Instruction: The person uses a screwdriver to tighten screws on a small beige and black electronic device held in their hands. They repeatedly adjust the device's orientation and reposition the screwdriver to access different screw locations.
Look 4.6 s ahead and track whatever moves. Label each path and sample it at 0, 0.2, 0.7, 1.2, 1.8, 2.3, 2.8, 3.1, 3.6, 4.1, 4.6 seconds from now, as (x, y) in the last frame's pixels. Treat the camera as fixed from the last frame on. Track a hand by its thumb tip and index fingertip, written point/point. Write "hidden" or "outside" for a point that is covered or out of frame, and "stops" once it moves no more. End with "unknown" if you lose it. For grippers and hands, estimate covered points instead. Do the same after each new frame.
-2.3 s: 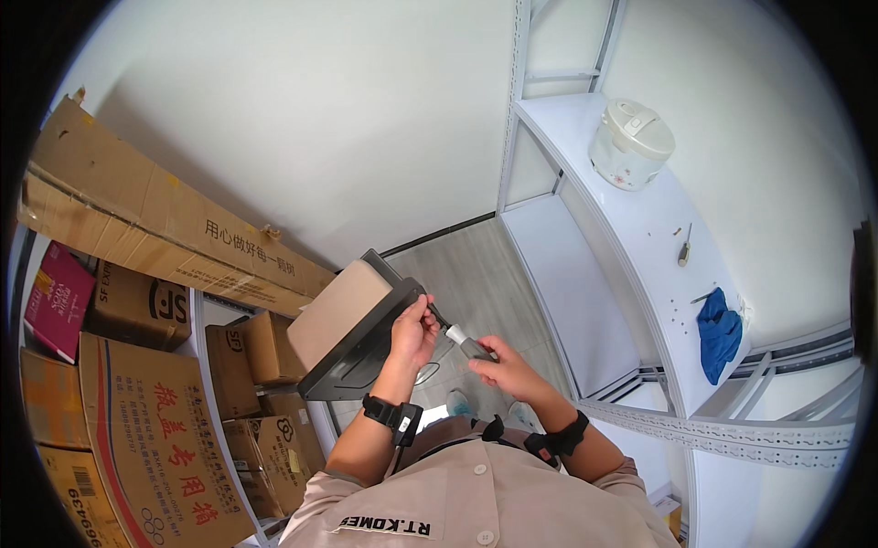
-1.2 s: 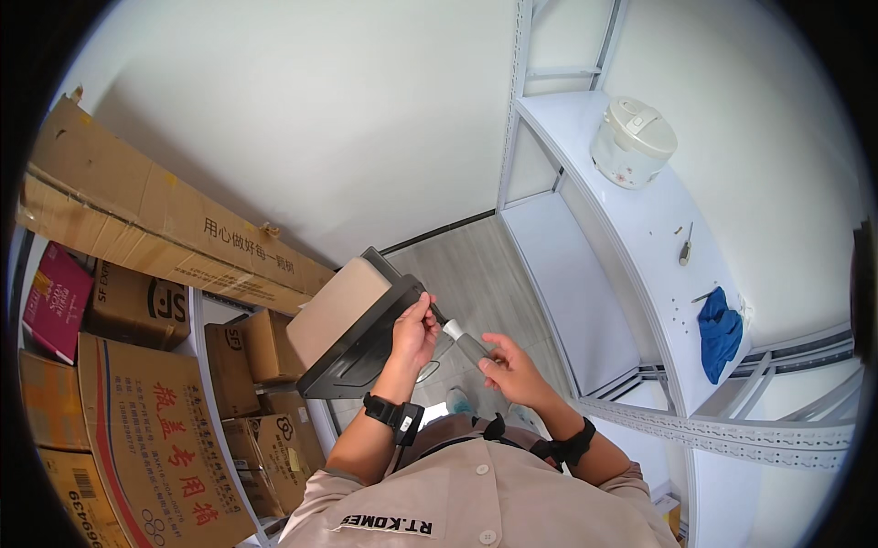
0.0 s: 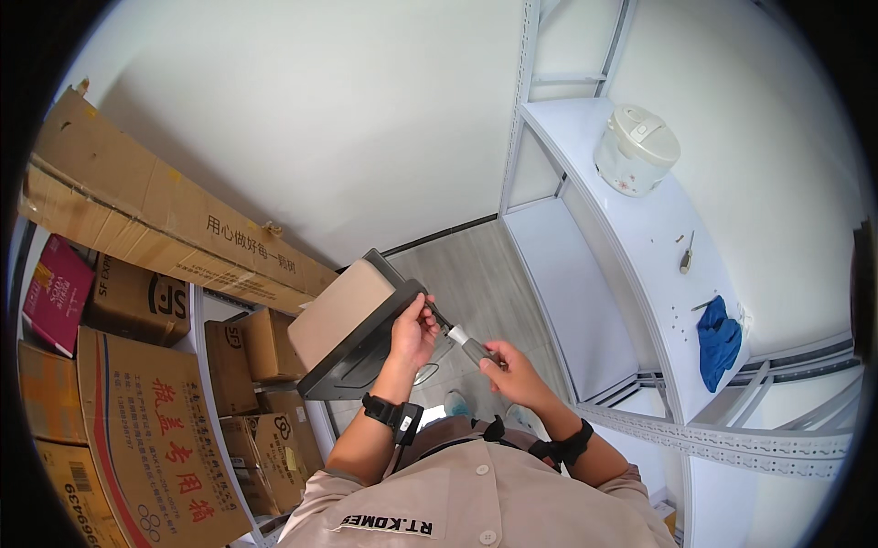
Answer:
gray-handled screwdriver with black shaft: (461, 337) (463, 343) (499, 339) (518, 353) (538, 369) (539, 365) (520, 372) (473, 385) (420, 391) (411, 392) (407, 392)
left hand: (419, 295)/(431, 300) (414, 295)/(429, 297) (452, 322)/(459, 309) (473, 325)/(485, 329) (467, 333)/(474, 330) (475, 335)/(481, 333) (451, 343)/(459, 340) (405, 352)/(413, 350) (370, 347)/(378, 345) stops
right hand: (483, 362)/(482, 349) (488, 365)/(481, 359) (514, 370)/(508, 351) (539, 383)/(528, 360) (566, 392)/(556, 371) (566, 386)/(555, 367) (553, 392)/(539, 374) (504, 414)/(492, 385) (444, 425)/(441, 393) (432, 428)/(432, 398) (427, 428)/(428, 399)

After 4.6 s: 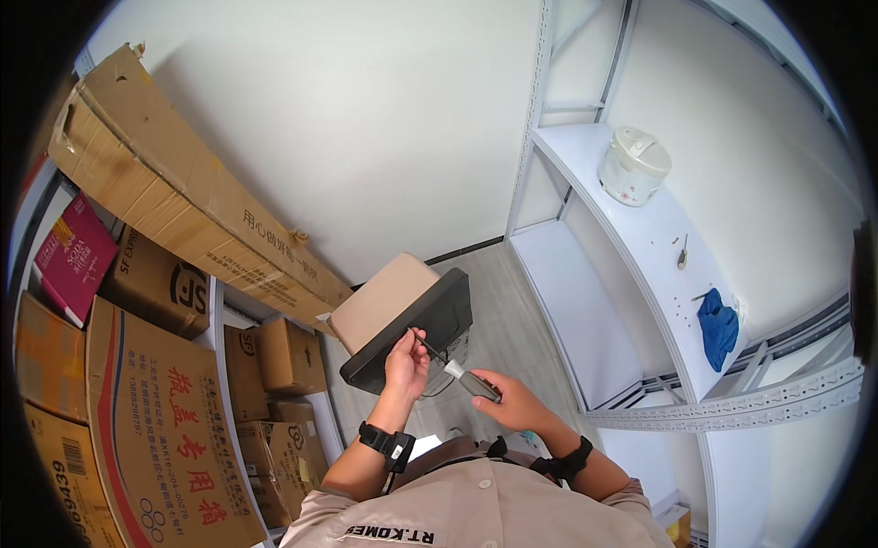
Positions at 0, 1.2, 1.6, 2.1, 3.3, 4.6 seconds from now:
left hand: (408, 331)/(415, 332) (415, 335)/(422, 335) (416, 334)/(425, 333) (416, 330)/(421, 341) (414, 332)/(421, 337) (423, 361)/(422, 341)

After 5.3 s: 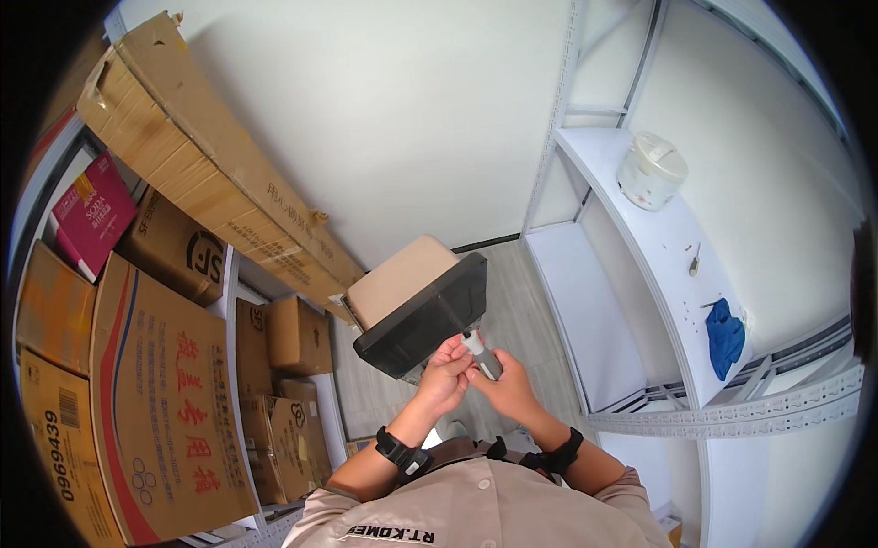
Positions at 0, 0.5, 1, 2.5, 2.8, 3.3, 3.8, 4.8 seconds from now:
gray-handled screwdriver with black shaft: (473, 342) (470, 330) (463, 330) (462, 376) (458, 378) (452, 378) (433, 390) (413, 396)
left hand: (466, 356)/(466, 339) (453, 367)/(450, 349) (446, 376)/(449, 368) (382, 364)/(387, 354) (379, 368)/(385, 357) (380, 369)/(383, 357) (375, 366)/(382, 360) (372, 358)/(380, 357)
right hand: (470, 372)/(481, 361) (460, 366)/(461, 358) (456, 370)/(459, 363) (486, 380)/(483, 387) (482, 383)/(479, 388) (475, 384)/(472, 389) (456, 414)/(454, 390) (431, 425)/(436, 407)

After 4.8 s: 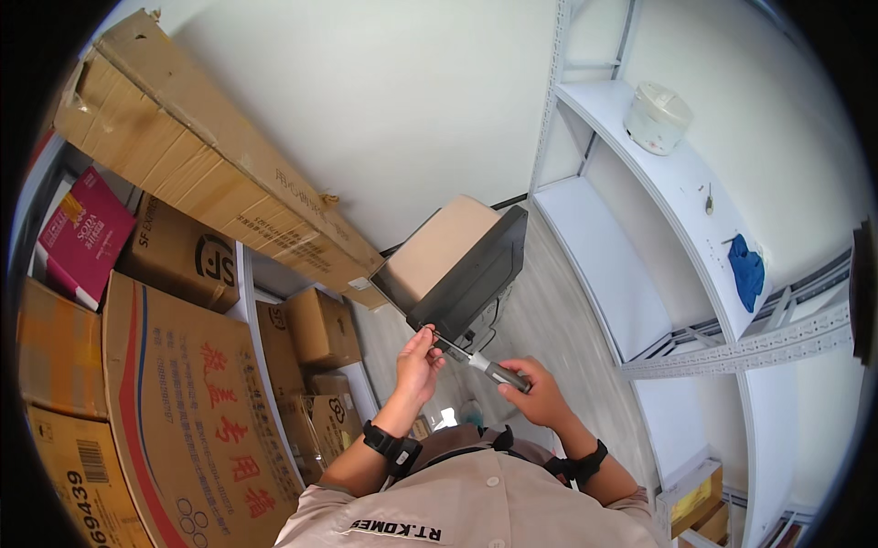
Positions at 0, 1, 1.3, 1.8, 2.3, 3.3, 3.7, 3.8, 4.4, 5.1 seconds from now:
gray-handled screwdriver with black shaft: (479, 362) (468, 361) (467, 362) (469, 355) (463, 359) (461, 361) (462, 357) (462, 358) (464, 359) (468, 362)
right hand: (504, 389)/(504, 369) (492, 384)/(492, 371) (495, 377)/(490, 371) (493, 388)/(502, 360) (493, 381)/(489, 370) (490, 387)/(489, 369) (486, 392)/(491, 368) (482, 396)/(490, 365) (493, 376)/(486, 372) (484, 393)/(488, 370)

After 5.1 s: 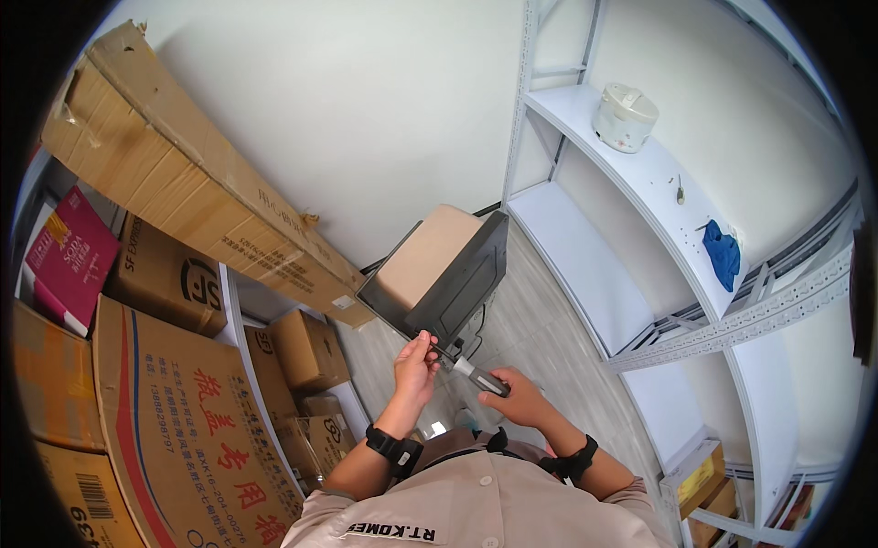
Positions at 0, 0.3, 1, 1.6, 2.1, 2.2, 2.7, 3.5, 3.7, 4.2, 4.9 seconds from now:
gray-handled screwdriver with black shaft: (464, 366) (463, 368) (489, 366) (618, 327) (695, 297) (699, 293) (709, 268) (704, 263) (705, 265) (710, 267) (714, 276)
bunch of tiny screws: (689, 247) (689, 247) (689, 247) (689, 247) (689, 247) (689, 247) (689, 247) (686, 249) (687, 248) (677, 229) hidden
left hand: (422, 333)/(429, 339) (423, 333)/(429, 340) (463, 342)/(467, 337) (607, 303)/(605, 303) (668, 281)/(667, 277) (669, 268)/(667, 261) (683, 252)/(686, 236) (683, 250)/(673, 240) (685, 248)/(673, 239) (673, 213)/(673, 221) (696, 259)/(687, 248)
right hand: (483, 394)/(484, 372) (485, 393)/(484, 376) (517, 384)/(507, 373) (623, 350)/(625, 340) (695, 311)/(696, 310) (699, 307)/(700, 307) (709, 280)/(711, 281) (703, 272)/(706, 275) (703, 275)/(707, 277) (707, 277)/(710, 280) (711, 284)/(713, 288)

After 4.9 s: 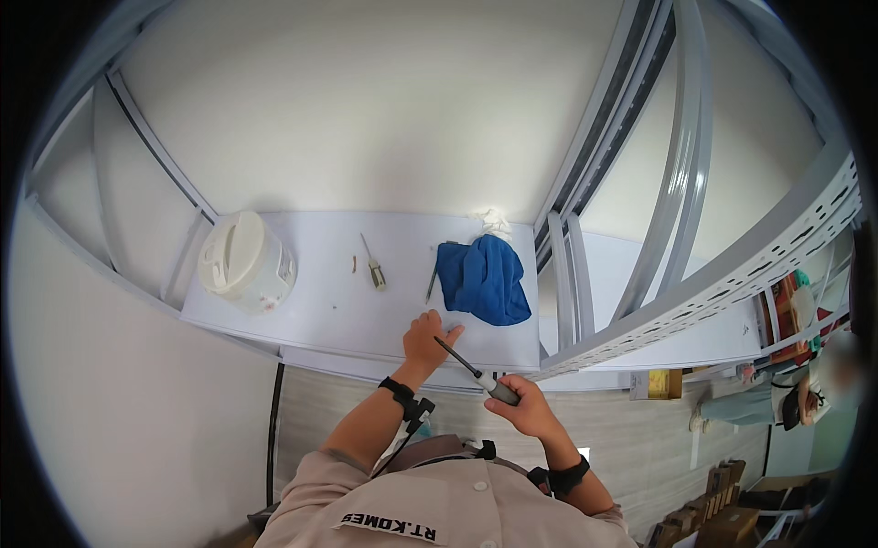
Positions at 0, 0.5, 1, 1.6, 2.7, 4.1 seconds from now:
gray-handled screwdriver with black shaft: (486, 381) (490, 381) (494, 383) (491, 381) (473, 371) (346, 350)
bunch of tiny screws: hidden hidden hidden (422, 339) (406, 350) hidden
left hand: (457, 328)/(436, 327) (456, 326)/(445, 327) (450, 320)/(443, 326) (417, 315)/(420, 321) (400, 326)/(408, 334) (341, 343)/(354, 355)
right hand: (487, 403)/(495, 396) (492, 406)/(500, 396) (496, 408)/(504, 399) (494, 404)/(501, 395) (476, 395)/(482, 386) (391, 328)/(392, 331)

